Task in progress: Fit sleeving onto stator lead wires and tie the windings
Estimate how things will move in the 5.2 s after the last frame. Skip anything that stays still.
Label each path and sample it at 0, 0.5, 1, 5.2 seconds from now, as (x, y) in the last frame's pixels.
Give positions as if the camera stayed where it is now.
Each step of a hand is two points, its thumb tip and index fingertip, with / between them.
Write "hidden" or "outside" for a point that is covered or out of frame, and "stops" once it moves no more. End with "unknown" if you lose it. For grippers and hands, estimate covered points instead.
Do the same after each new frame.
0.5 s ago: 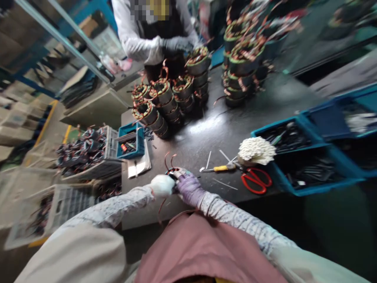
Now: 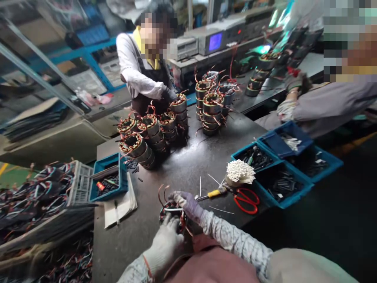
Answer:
blue-rimmed stator with lead wires: (173, 216) (164, 215) (135, 243) (133, 239)
blue-rimmed stator with lead wires: hidden hidden (178, 216) (170, 219)
left hand: (176, 239)/(178, 226) (176, 234)/(177, 230) (152, 248)/(153, 247) (182, 230)/(171, 218)
right hand: (173, 194)/(169, 198) (188, 187)/(184, 188) (174, 209)/(174, 203) (283, 143)/(284, 145)

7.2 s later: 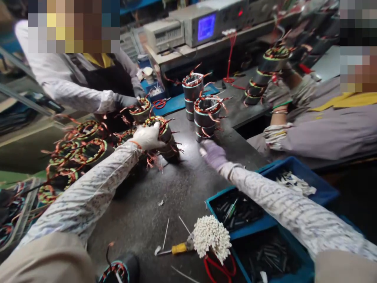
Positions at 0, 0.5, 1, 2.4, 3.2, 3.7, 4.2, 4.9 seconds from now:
stack of green-rimmed stators: (163, 138) (168, 131) stops
stack of blue-rimmed stators: hidden (205, 118) (201, 126) stops
black marker pen: hidden hidden hidden outside (122, 279) outside outside outside
left hand: (165, 144)/(160, 124) (93, 258)/(99, 241) outside outside outside unknown

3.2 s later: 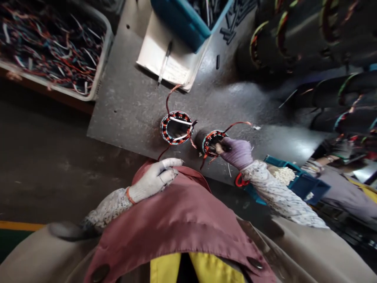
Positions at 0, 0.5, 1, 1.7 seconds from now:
black marker pen: (224, 146) (191, 132) (197, 129) (265, 224)
right hand: (216, 145)/(219, 144) (178, 132)/(185, 133) (181, 126)/(188, 129) (277, 224)/(260, 217)

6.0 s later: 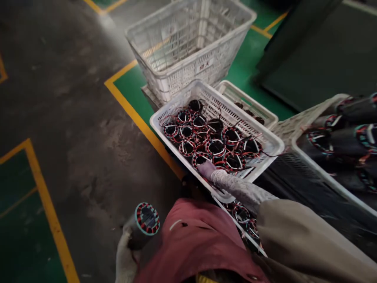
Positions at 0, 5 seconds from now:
left hand: (133, 225)/(134, 217) outside
right hand: (194, 167)/(197, 168) outside

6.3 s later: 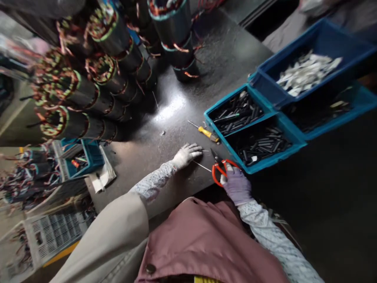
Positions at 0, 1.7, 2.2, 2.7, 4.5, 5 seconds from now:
stack of blue-rimmed stators: (176, 39) (176, 39) (176, 39) (177, 39) hidden (116, 185)
stack of blue-rimmed stators: outside outside outside outside outside (154, 37)
left hand: (198, 156)/(203, 152) (301, 233)/(323, 209) (272, 48)/(269, 41) (181, 65)/(181, 72) unknown

